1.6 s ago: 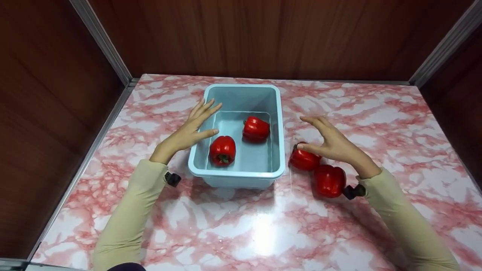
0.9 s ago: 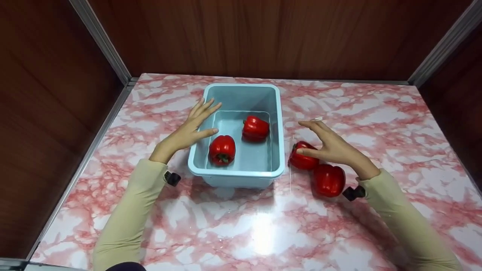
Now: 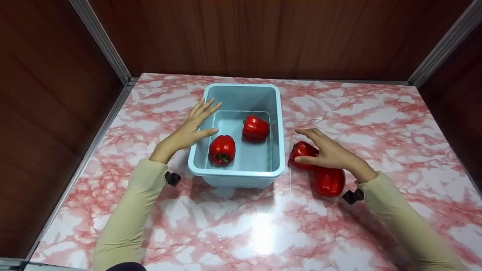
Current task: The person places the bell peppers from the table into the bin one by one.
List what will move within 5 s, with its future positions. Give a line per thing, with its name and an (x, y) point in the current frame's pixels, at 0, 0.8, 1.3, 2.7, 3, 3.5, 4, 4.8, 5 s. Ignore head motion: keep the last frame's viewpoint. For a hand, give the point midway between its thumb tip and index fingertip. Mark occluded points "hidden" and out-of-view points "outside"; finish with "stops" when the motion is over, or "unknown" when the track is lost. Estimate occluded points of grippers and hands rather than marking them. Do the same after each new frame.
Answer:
red bell pepper: (304, 156) (304, 156) (303, 155) (305, 144) (307, 141) (310, 137) (312, 134) (314, 128) (313, 126)
right hand: (300, 143) (299, 147) (299, 149) (302, 139) (304, 136) (306, 132) (308, 128) (309, 122) (310, 121)

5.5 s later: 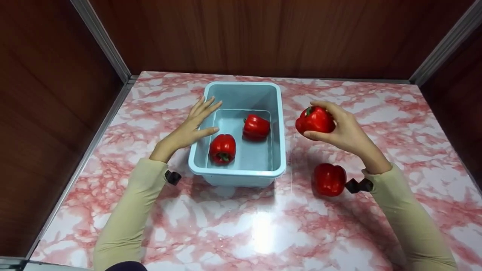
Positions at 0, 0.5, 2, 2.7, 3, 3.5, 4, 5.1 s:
red bell pepper: (315, 123) (315, 119) (299, 112) (293, 110) (291, 110) (286, 112) (286, 110) (275, 110)
right hand: (312, 117) (311, 114) (297, 108) (289, 106) (286, 107) (282, 108) (278, 107) (268, 107)

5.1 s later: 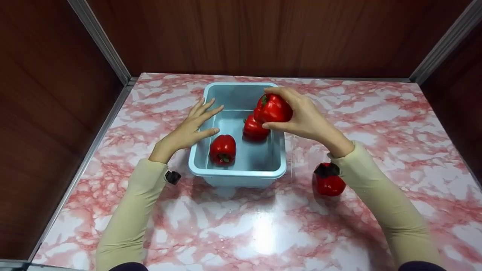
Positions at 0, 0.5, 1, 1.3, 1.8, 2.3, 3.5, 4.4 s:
red bell pepper: (273, 111) (270, 112) (256, 161) stops
right hand: (268, 107) (264, 110) (265, 107) (273, 107) (285, 107) (293, 109) (301, 118) (305, 122)

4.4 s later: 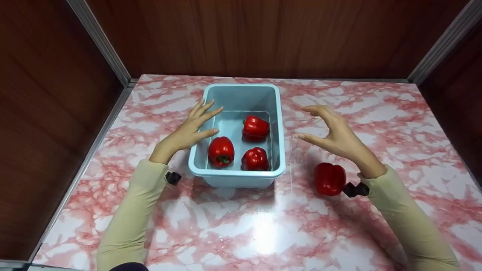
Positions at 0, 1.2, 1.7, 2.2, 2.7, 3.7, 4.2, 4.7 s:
right hand: (304, 122) (306, 126) (307, 126) (309, 128) (311, 130) (313, 134) (314, 135) (315, 137)

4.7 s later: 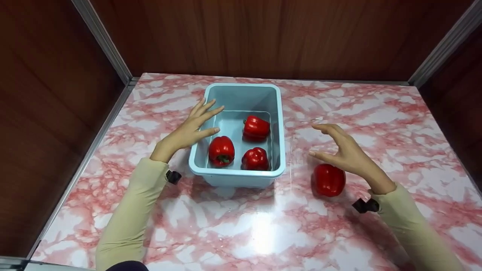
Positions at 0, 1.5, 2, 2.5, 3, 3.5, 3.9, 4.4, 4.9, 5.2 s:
right hand: (315, 138) (321, 145) (320, 147) (322, 150) (322, 153) (321, 157) (322, 160) (320, 164) (318, 169) (318, 171)

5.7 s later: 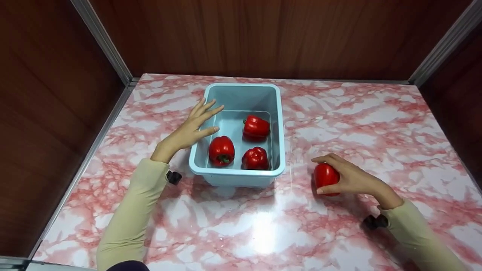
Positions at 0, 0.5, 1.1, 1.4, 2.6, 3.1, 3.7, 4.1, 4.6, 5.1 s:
red bell pepper: (328, 180) (328, 179) (328, 173) (328, 168) (325, 156) (324, 152) (322, 150) (321, 148) (319, 146) (317, 142)
right hand: (319, 174) (319, 175) (320, 167) (320, 162) (318, 149) (317, 145) (315, 143) (315, 141) (313, 138) (311, 134)

